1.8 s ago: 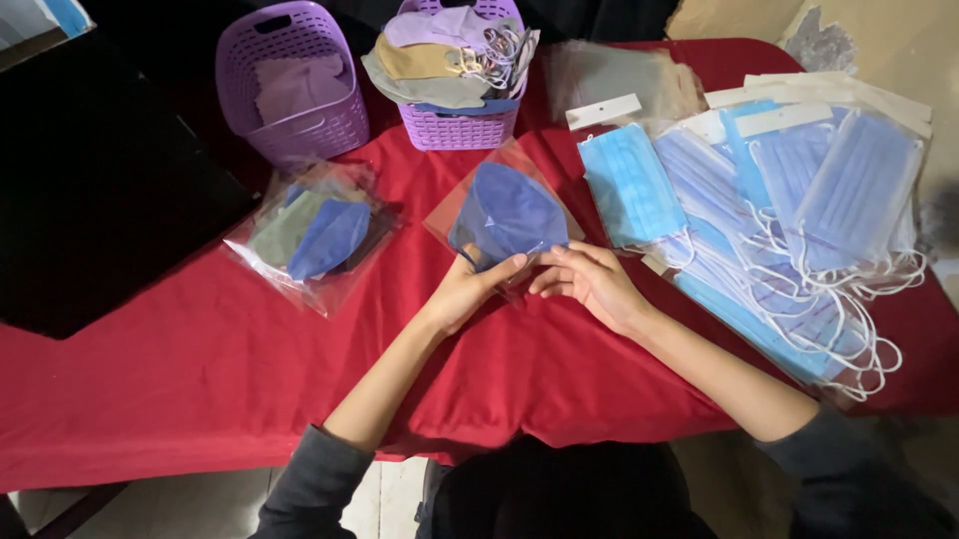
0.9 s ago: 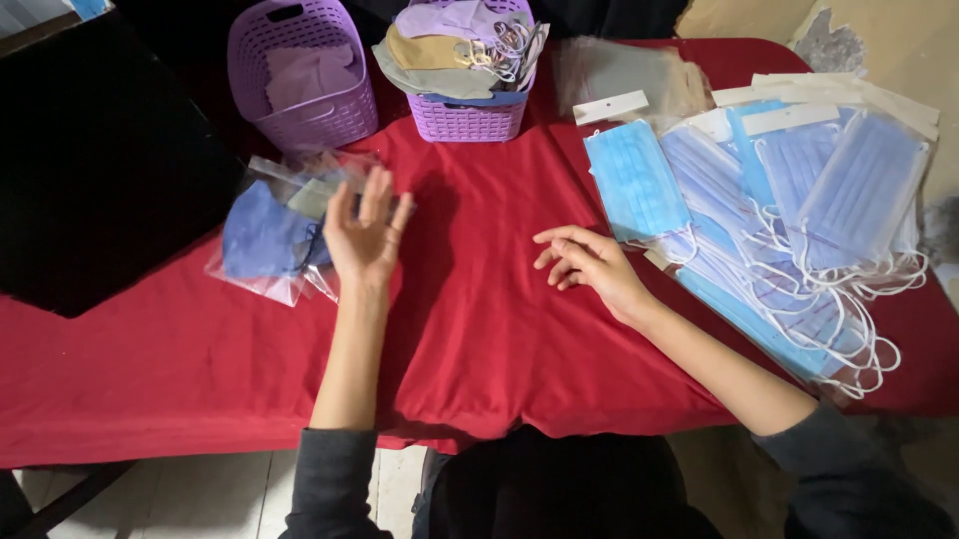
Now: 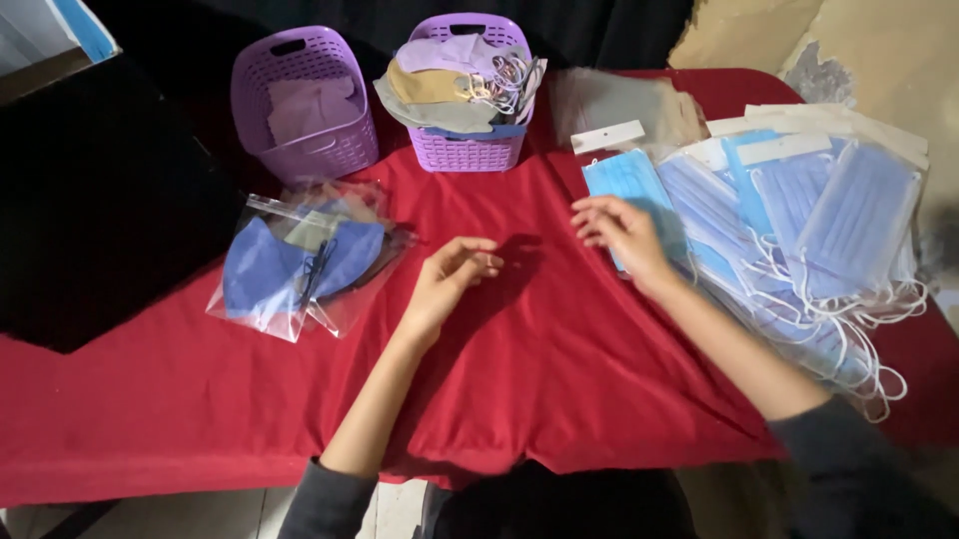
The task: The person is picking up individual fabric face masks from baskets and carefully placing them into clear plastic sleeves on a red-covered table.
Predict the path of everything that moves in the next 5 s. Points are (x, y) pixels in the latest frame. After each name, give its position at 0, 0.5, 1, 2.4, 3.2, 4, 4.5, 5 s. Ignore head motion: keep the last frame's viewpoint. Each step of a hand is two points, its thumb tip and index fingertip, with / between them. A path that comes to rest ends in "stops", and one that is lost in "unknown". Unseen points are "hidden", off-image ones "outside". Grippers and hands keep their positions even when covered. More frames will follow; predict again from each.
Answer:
packet of light blue surgical masks: (632, 195) (654, 160) (671, 154) stops
clear plastic sleeve: hidden hidden hidden (504, 246) (495, 261) (480, 260) (484, 271) (483, 277)
light grey fabric mask: hidden hidden hidden hidden hidden (481, 79) (614, 245) (647, 239)
left hand: (486, 261)/(495, 245) (495, 271)/(509, 260) (495, 268)/(511, 259) (454, 229)/(503, 253) (470, 257)/(489, 244) (467, 259)/(469, 249) (473, 250)/(471, 253) (473, 260)/(462, 258)
right hand: (591, 215)/(577, 204) (639, 124)/(647, 97) (600, 135)/(604, 128) (510, 259)/(494, 254) (468, 127)/(463, 111) (514, 49)/(502, 45) (646, 213)/(635, 208) (651, 234)/(682, 190)

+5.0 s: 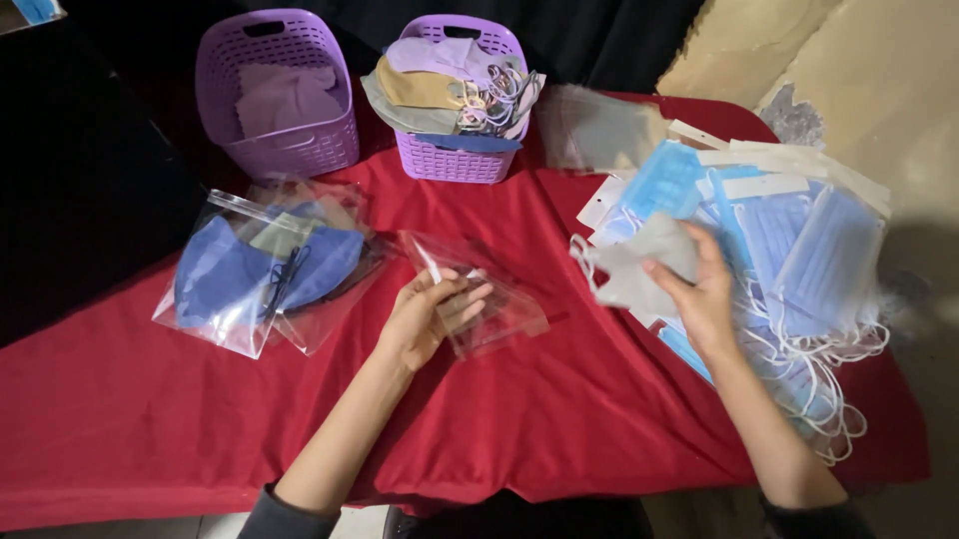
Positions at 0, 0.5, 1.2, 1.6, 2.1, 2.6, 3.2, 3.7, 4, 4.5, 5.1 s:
clear plastic sleeve: (477, 296) (469, 290) (468, 290) (468, 288) (472, 276) (475, 262) (494, 264) (490, 247) (504, 252) (506, 266) (516, 275)
light grey fabric mask: (641, 266) (620, 301) (600, 301) (596, 300) (575, 348) (551, 337) (556, 324) (534, 306) (534, 309) (520, 280) (522, 282)
left hand: (467, 279)/(456, 275) (460, 275)/(450, 271) (461, 276)/(450, 270) (462, 278)/(453, 265) (461, 271)/(458, 240) (474, 266)/(474, 228) (511, 297)/(508, 243) (505, 294)/(503, 251) (522, 308)/(522, 260) (532, 311)/(527, 293) (536, 324)/(534, 305)
right hand: (646, 261)/(679, 221) (616, 294)/(619, 278) (605, 294)/(590, 259) (603, 312)/(574, 312) (582, 329)/(565, 303) (574, 319)/(568, 294) (582, 304)/(581, 284) (576, 312)/(576, 285) (577, 312)/(573, 310) (583, 302)/(571, 289) (583, 316)/(570, 294)

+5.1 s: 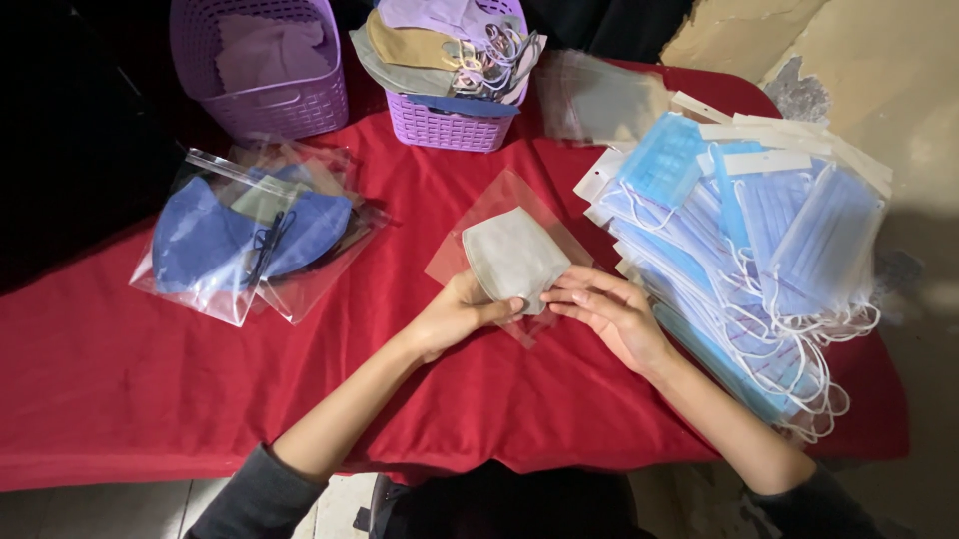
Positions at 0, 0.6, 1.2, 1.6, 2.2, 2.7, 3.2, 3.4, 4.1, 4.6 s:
clear plastic sleeve: (509, 252) (509, 250) (261, 194) (211, 270) stops
light grey fabric mask: (515, 259) (515, 259) (265, 196) (205, 271) stops
clear plastic sleeve: hidden hidden hidden hidden hidden hidden (599, 116) (606, 81) (492, 284) (483, 253)
left hand: (528, 302)/(527, 283) (527, 304)/(525, 284) (335, 196)/(346, 189) (369, 204)/(384, 194) (388, 220)/(406, 203) (393, 223)/(409, 207) (395, 227)/(410, 209) (404, 227)/(423, 211) (480, 273)/(497, 256) (466, 248)/(478, 239)
right hand: (577, 295)/(564, 272) (579, 294)/(563, 271) (584, 288)/(561, 259) (582, 290)/(558, 265) (595, 181)/(583, 163) (592, 145)/(598, 132) (616, 124)/(614, 123) (629, 108)/(630, 98) (539, 273)/(519, 254) (541, 271)/(532, 233)

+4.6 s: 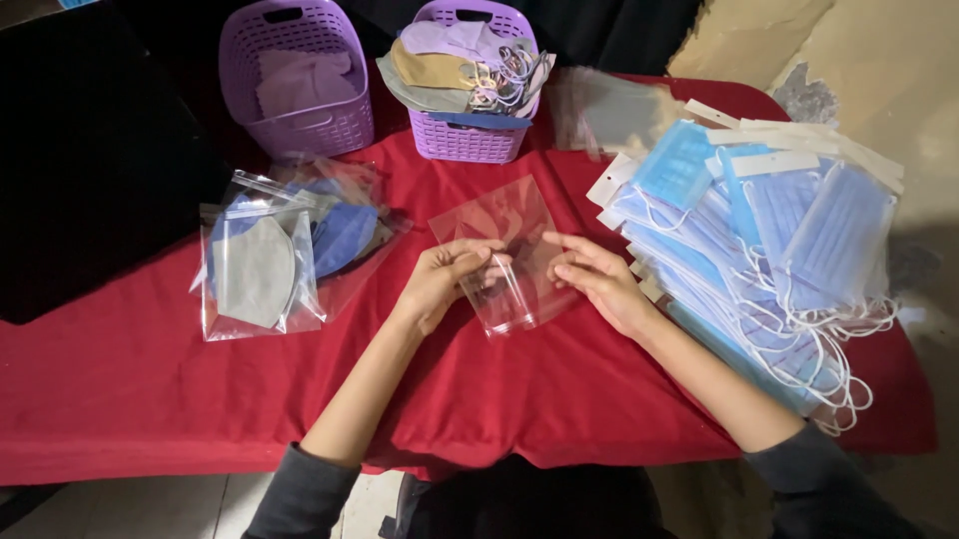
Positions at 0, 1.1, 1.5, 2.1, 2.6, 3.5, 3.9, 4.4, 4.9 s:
clear plastic sleeve: (505, 256) (497, 249) (489, 241) (487, 244) (481, 249) (481, 247) (484, 247) (474, 244) (482, 235)
blue fabric mask: (481, 121) (481, 121) (481, 121) (540, 180) (565, 243) (581, 239) (602, 253) (573, 283) (557, 308)
left hand: (489, 251)/(500, 243) (490, 250)/(490, 238) (479, 240)/(479, 232) (478, 241)/(481, 233) (480, 242)/(481, 231) (482, 240)/(480, 231) (483, 241)/(481, 232) (480, 239)/(477, 230) (489, 243)/(486, 228)
right hand: (560, 272)/(551, 237) (565, 249)/(553, 242) (525, 187)/(514, 160) (569, 186)/(570, 179) (592, 257)/(596, 242) (616, 247)/(604, 239) (644, 235)/(618, 225) (579, 277)/(586, 248) (558, 296)/(553, 288)

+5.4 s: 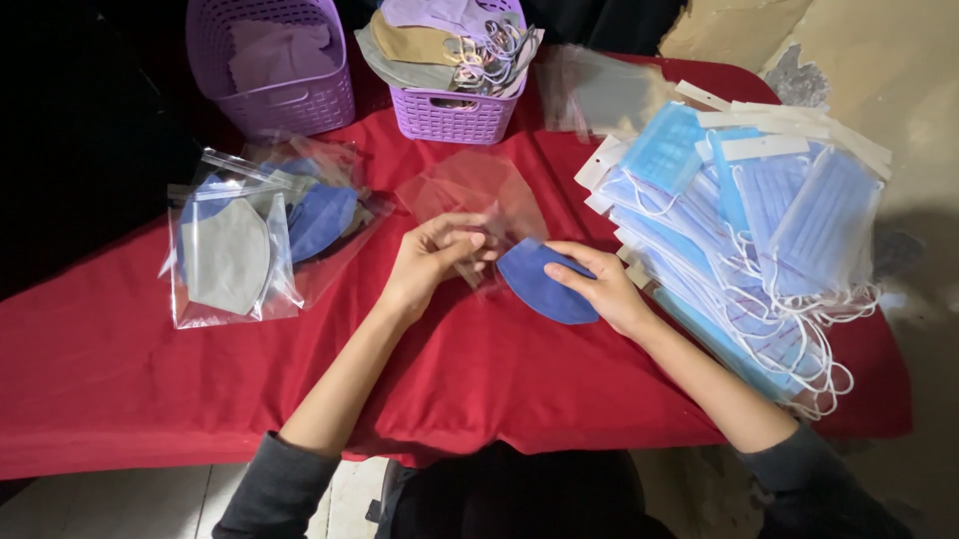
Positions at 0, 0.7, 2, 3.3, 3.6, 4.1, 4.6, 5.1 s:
clear plastic sleeve: (472, 214) (478, 219) (464, 223) (484, 220) (493, 225) (429, 199) (291, 194) (291, 194)
blue fabric mask: (547, 281) (540, 265) (508, 245) (501, 249) (500, 243) (424, 199) (287, 200) (287, 200)
left hand: (483, 240)/(484, 217) (501, 259)/(502, 234) (495, 244)/(496, 221) (520, 273)/(514, 241) (535, 298)/(538, 269) (491, 233)/(492, 218) (382, 193)/(424, 189) (404, 204)/(436, 197)
right hand: (547, 269)/(539, 246) (562, 256)/(552, 240) (565, 252)/(576, 213) (552, 270)/(547, 262) (546, 275)/(540, 263) (561, 263)/(543, 241) (556, 265)/(540, 246) (559, 201)/(544, 183)

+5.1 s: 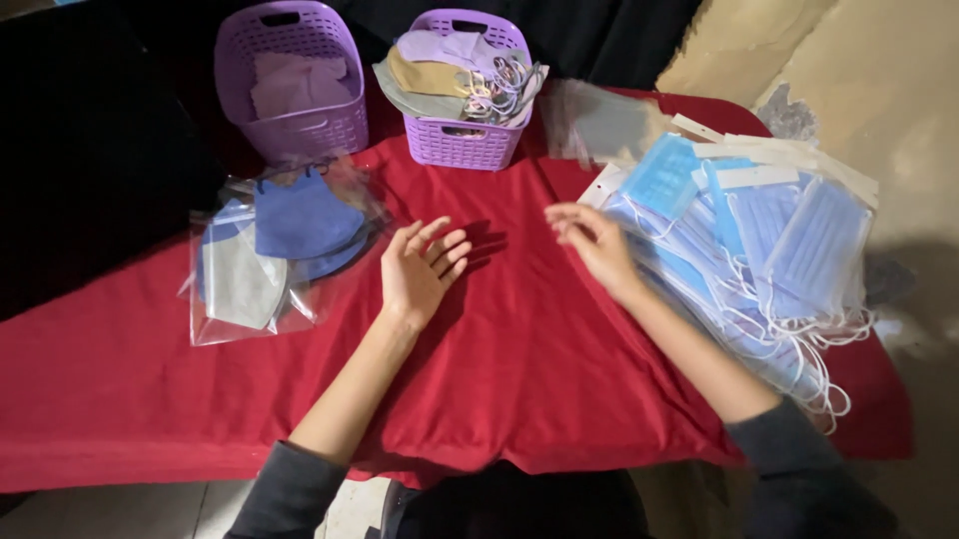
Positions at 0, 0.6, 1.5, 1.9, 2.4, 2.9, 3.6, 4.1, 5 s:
clear plastic sleeve: hidden hidden (444, 225) (460, 245) (454, 222) (449, 221) (449, 230) stops
pale pink fabric mask: hidden hidden hidden hidden hidden hidden (448, 92) outside (579, 268)
left hand: (417, 225)/(447, 219) (430, 229)/(454, 227) (398, 196)/(474, 212) (455, 225)/(471, 219) (427, 208)/(454, 216) (461, 242)/(447, 210) (467, 240)/(459, 216) (466, 241)/(461, 222) (459, 234)/(455, 220)
right hand: (564, 224)/(550, 207) (597, 156)/(608, 146) (477, 241)/(455, 230) (479, 191)/(462, 171) (441, 121)/(437, 112) (444, 125)/(460, 119) (482, 93)/(496, 97) outside (605, 270)/(603, 253)

